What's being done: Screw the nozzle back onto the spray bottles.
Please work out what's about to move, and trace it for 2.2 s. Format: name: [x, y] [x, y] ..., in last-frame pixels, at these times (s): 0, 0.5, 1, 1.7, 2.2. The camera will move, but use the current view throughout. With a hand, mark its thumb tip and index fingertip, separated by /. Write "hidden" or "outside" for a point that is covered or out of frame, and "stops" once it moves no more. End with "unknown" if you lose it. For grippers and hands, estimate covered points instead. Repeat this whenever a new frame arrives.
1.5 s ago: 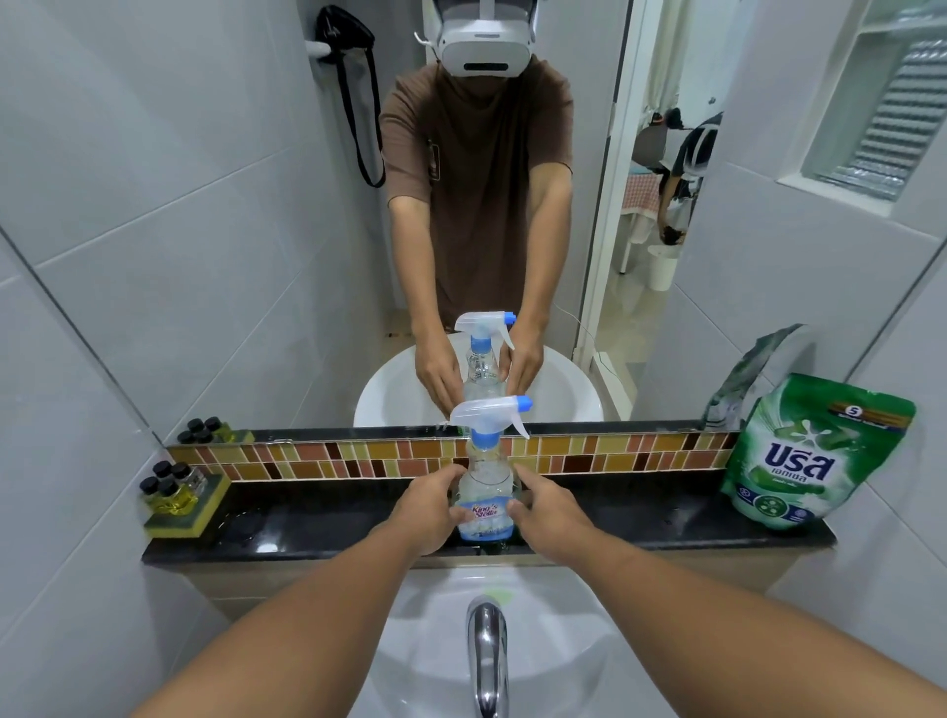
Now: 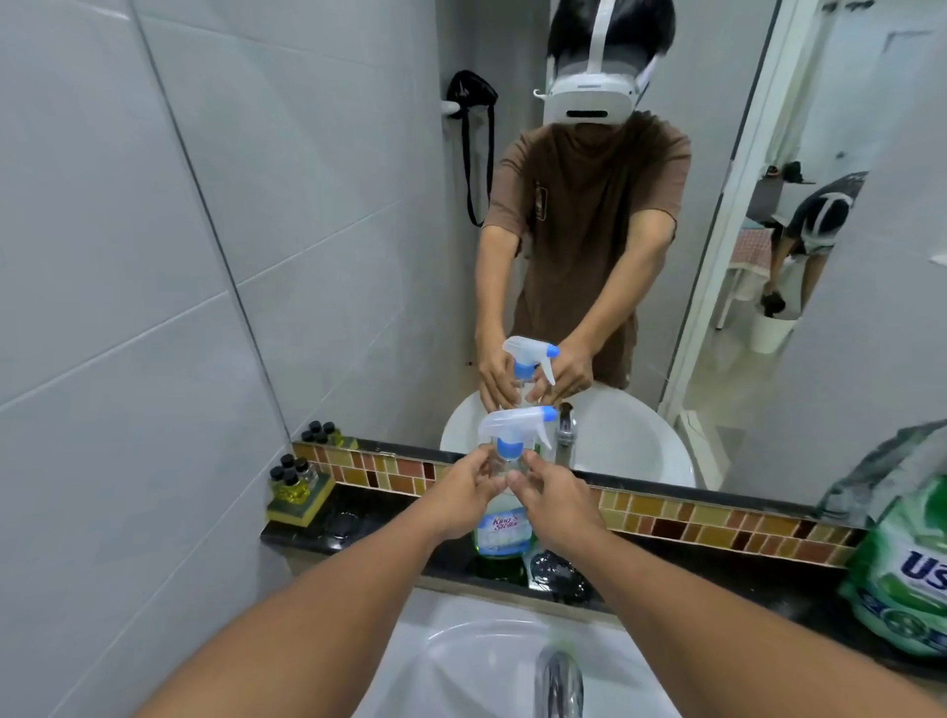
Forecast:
clear spray bottle with white and blue nozzle: [506, 493] [355, 476] [313, 477] [305, 472] [304, 469]
left hand: [512, 476]/[512, 452] [357, 457]/[359, 433] [311, 460]/[315, 441] [305, 463]/[313, 439] [302, 469]/[309, 438]
right hand: [509, 467]/[522, 446] [349, 447]/[358, 435] [301, 447]/[310, 439] [300, 445]/[323, 431] [297, 447]/[321, 439]

